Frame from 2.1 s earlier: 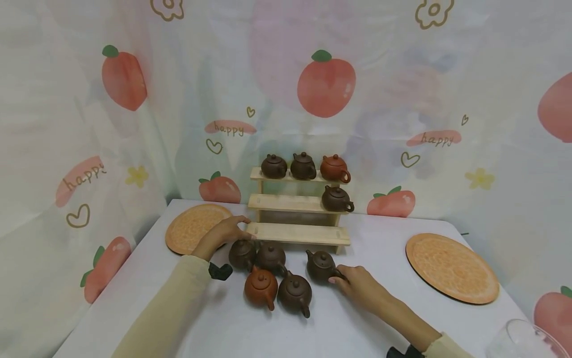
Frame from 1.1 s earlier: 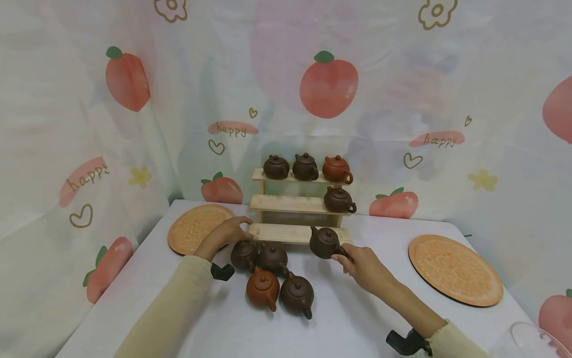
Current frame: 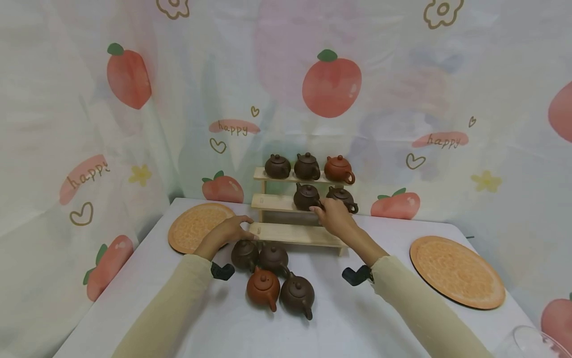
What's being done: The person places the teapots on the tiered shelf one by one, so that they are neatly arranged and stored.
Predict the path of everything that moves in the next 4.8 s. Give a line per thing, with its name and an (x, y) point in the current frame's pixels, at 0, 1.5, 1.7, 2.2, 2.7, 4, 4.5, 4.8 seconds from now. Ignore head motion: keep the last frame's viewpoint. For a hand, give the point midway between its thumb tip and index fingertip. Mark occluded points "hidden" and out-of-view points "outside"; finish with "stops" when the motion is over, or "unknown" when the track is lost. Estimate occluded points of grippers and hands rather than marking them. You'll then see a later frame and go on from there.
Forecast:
dark brown clay teapot: (298, 294) (298, 294) (298, 294) (298, 294) (298, 295) (302, 293) (314, 282) (316, 274)
right hand: (325, 212) (332, 254) (332, 270) (315, 316) (318, 314) (327, 310) (339, 297) (339, 289)

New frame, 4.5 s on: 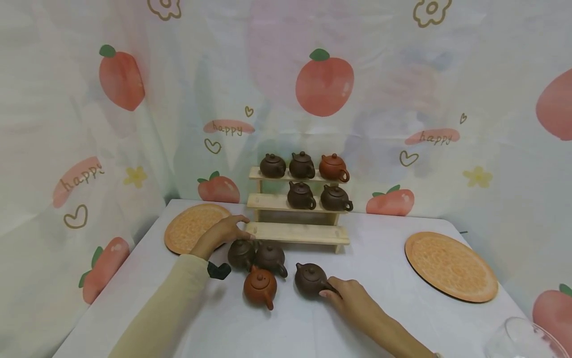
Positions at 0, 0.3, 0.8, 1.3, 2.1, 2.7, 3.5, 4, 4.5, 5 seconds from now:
dark brown clay teapot: (310, 279) (311, 271) (302, 247) (287, 219) (270, 196) stops
dark brown clay teapot: (271, 258) (271, 258) (271, 258) (271, 258) (271, 258) (271, 258) (271, 258) (271, 257) (274, 258) (295, 264)
right hand: (334, 294) (335, 286) (323, 262) (307, 234) (285, 207) (285, 207) (289, 268) (292, 272) (295, 272) (319, 280)

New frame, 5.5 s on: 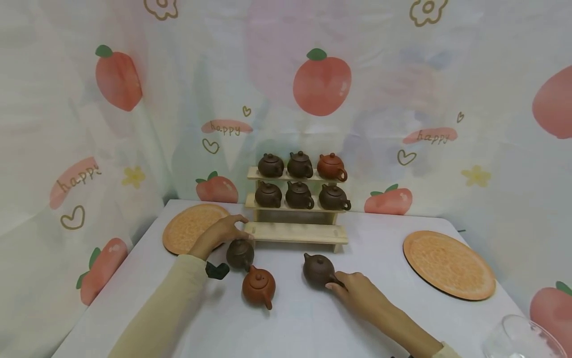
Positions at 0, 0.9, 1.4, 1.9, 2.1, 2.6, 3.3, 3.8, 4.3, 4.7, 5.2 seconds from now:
dark brown clay teapot: (318, 271) (338, 240) (337, 230) stops
red clay teapot: (258, 286) (258, 286) (258, 286) (258, 286) (258, 286) (258, 286) (258, 286) (260, 287) (271, 286) (284, 279) (301, 263)
right hand: (342, 287) (361, 259) (360, 247) (357, 243) (358, 244) (359, 268) (280, 308) (288, 301) (297, 299) (309, 290) (325, 276)

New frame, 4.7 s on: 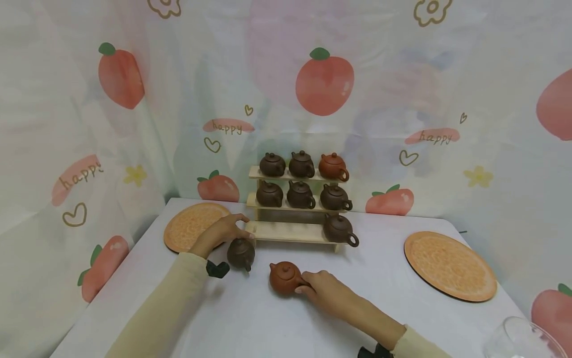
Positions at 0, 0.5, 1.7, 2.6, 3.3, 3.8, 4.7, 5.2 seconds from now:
red clay teapot: (285, 278) (302, 263) (303, 229) stops
right hand: (310, 290) (326, 277) (322, 244) (321, 242) (316, 267) (266, 273) (261, 267) (266, 269)

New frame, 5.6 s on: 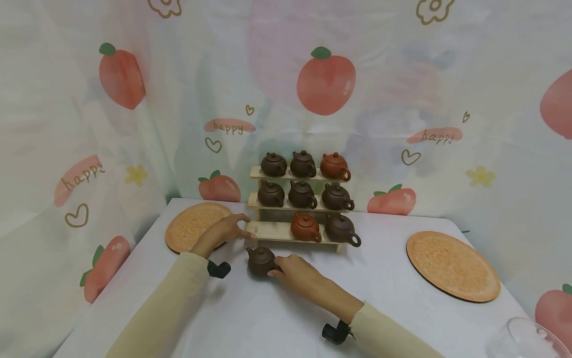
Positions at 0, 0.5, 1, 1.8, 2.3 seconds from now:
dark brown clay teapot: (261, 262) (275, 251) (272, 230) (267, 226) hidden
right hand: (283, 274) (296, 263) (291, 243) (284, 237) unknown

